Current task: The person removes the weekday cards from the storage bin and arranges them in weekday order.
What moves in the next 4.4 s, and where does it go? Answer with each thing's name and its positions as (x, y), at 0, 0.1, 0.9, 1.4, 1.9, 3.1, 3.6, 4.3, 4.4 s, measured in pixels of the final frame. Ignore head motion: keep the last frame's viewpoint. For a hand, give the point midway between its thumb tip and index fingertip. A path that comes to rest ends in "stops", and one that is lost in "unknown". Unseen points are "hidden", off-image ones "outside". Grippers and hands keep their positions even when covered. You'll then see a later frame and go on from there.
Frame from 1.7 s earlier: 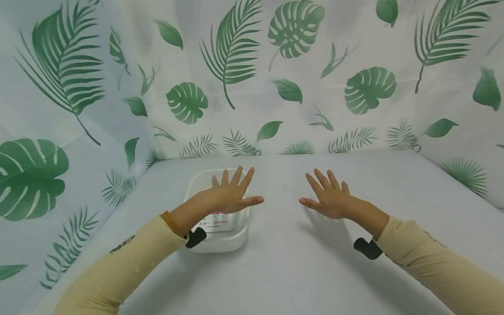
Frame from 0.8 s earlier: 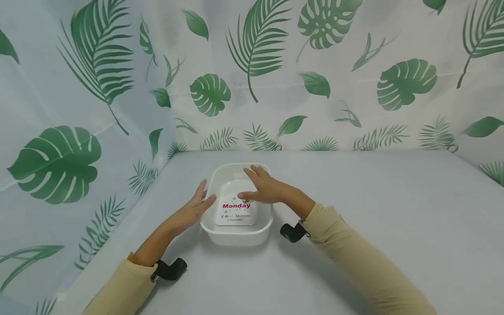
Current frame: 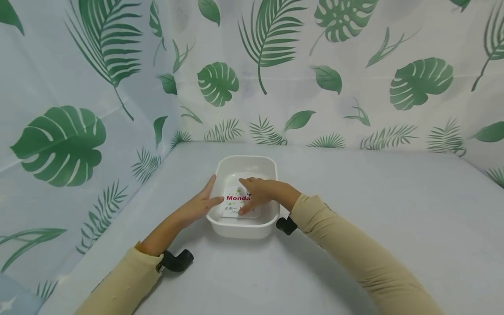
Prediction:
Monday card: (239, 203) (239, 203) (240, 202) (240, 202) (248, 182) (298, 169) (304, 180) (302, 192) (303, 192)

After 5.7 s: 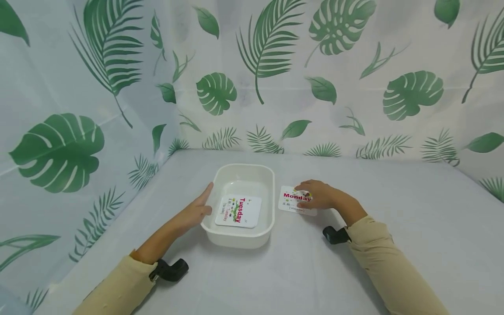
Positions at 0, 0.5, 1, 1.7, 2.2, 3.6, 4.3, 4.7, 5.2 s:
Tuesday card: (239, 211) (239, 211) (236, 209) (239, 212) (240, 211) (267, 187) (319, 197) (339, 203) (342, 206)
right hand: (304, 196) (263, 187) (239, 224) (248, 215) (250, 214) (278, 189) (333, 198) (349, 205) (353, 209)

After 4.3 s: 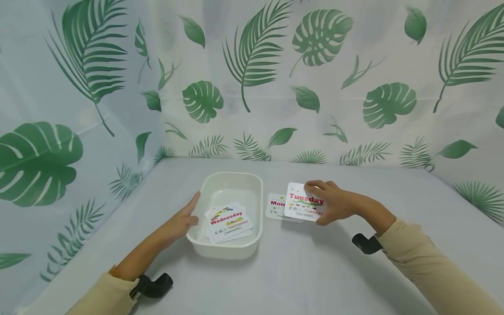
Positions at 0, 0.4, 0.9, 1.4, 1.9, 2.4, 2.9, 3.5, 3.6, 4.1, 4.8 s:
Tuesday card: (305, 202) (324, 208) (327, 211) (326, 212) (323, 213) stops
right hand: (317, 204) (334, 210) (337, 214) (335, 216) (333, 216) (335, 216) (335, 216) (327, 202) (319, 197) (249, 191) (233, 215)

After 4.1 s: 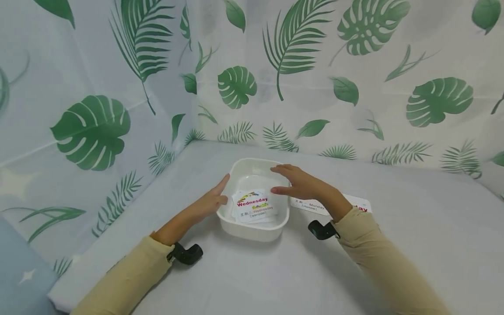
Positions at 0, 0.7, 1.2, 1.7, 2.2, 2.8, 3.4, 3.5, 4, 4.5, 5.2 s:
Wednesday card: (254, 205) (254, 205) (253, 207) (253, 209) (253, 204) (256, 190) (274, 176) (281, 175) (320, 175) (371, 179) (396, 208)
right hand: (280, 181) (261, 203) (260, 204) (261, 207) (259, 205) (265, 191) (286, 178) (293, 177) (331, 178) (380, 183) (405, 209)

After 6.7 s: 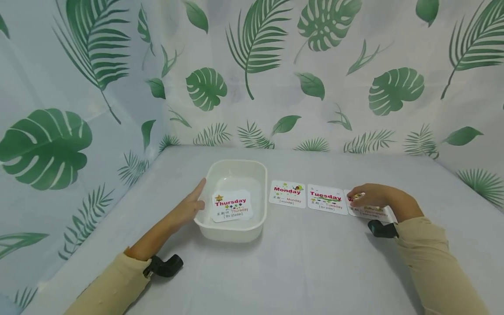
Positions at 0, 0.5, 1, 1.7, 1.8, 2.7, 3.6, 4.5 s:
Thursday card: (232, 206) (232, 206) (232, 206) (232, 206) (232, 206) (229, 198) (273, 196) (288, 216)
right hand: (356, 202) (356, 200) (321, 182) (237, 196) (239, 200) (241, 196) (287, 194) (300, 213)

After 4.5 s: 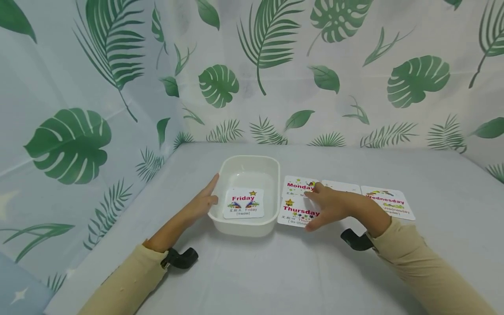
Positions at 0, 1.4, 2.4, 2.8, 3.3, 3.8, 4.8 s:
Thursday card: (300, 213) (298, 221) stops
right hand: (313, 209) (312, 224) (312, 228) (311, 224) (275, 178) (253, 201) (256, 203)

